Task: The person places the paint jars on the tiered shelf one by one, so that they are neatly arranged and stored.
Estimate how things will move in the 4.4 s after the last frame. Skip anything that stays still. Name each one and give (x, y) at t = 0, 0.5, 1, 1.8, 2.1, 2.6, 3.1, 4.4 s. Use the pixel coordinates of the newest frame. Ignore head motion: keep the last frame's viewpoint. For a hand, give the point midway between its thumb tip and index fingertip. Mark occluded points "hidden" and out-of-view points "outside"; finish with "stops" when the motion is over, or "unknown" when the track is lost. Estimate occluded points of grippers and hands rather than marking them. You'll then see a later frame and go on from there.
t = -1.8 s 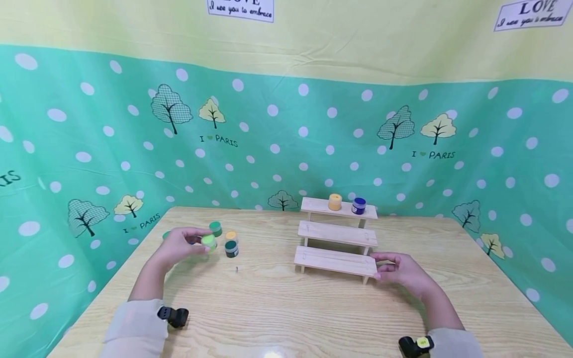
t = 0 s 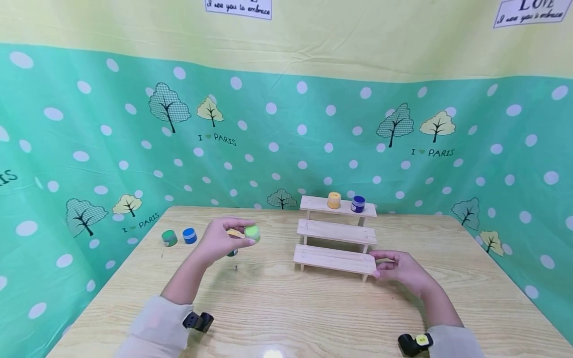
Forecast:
light green paint jar: (252, 234) (266, 230) (279, 223) (297, 207) (304, 203) (309, 198) stops
left hand: (251, 234) (265, 230) (279, 224) (297, 207) (304, 202) (309, 198) stops

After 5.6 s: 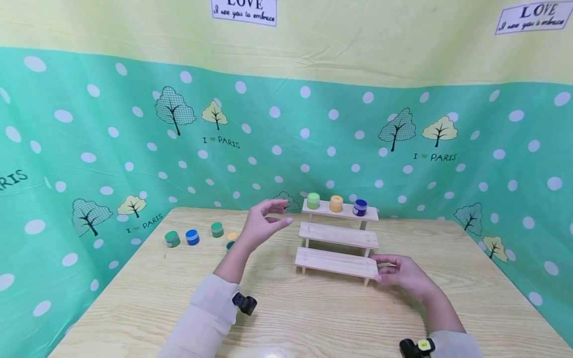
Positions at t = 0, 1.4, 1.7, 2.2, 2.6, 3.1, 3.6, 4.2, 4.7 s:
dark green paint jar: (230, 247) (230, 247) (230, 247) (230, 247) (230, 247) (233, 250) (234, 256) (236, 252) (243, 247)
left hand: (286, 212) (242, 235) (234, 238) (227, 245) (227, 250) (229, 251) (232, 256) (235, 253) (240, 247)

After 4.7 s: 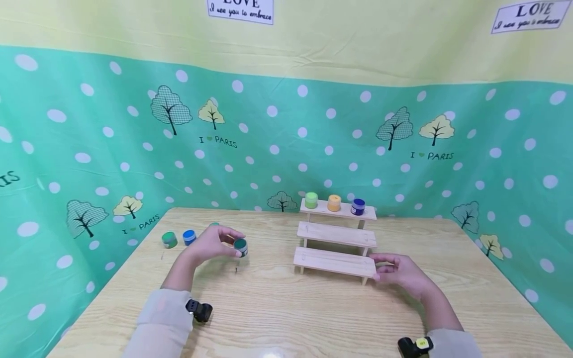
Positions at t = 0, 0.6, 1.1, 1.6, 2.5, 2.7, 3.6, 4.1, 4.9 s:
dark green paint jar: (241, 248) (252, 238) (263, 236) (275, 235) (301, 230) (307, 229) (334, 228) (343, 227) (353, 232)
left hand: (238, 248) (250, 239) (261, 236) (273, 235) (300, 232) (306, 230) (335, 229) (343, 228) (353, 232)

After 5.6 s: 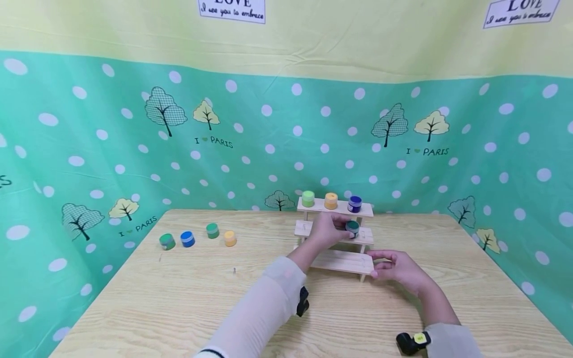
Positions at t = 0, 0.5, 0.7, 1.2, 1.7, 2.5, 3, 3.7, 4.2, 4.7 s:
left hand: (351, 229) (346, 228) (345, 227) (334, 230) (325, 236) (296, 233) (280, 229) (251, 225) (238, 229) (231, 233)

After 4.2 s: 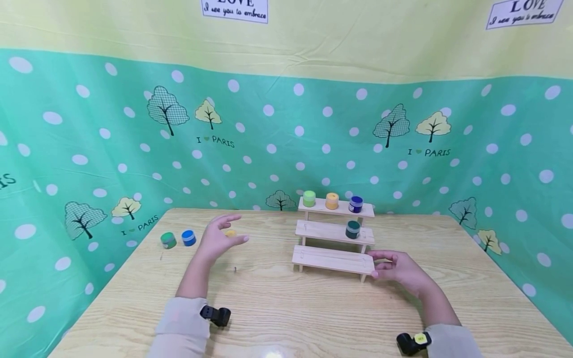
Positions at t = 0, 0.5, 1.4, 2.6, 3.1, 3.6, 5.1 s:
yellow-orange paint jar: (231, 235) (231, 235) (231, 237) (238, 231) (248, 229) (258, 227) (299, 228)
left hand: (239, 229) (233, 233) (230, 237) (237, 231) (247, 228) (258, 226) (300, 228)

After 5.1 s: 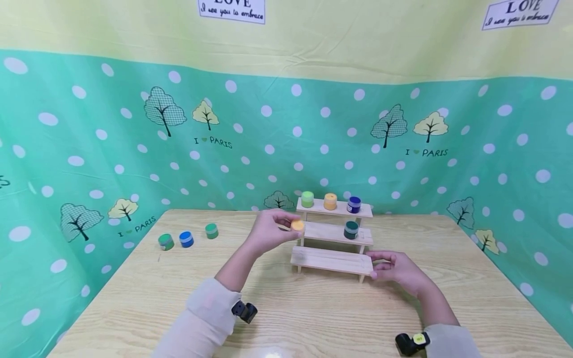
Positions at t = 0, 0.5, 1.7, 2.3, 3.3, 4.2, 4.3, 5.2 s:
yellow-orange paint jar: (297, 229) (313, 228) (328, 227) stops
left hand: (298, 229) (314, 228) (328, 228) (329, 227) (314, 226) (287, 227) (284, 227) (246, 232)

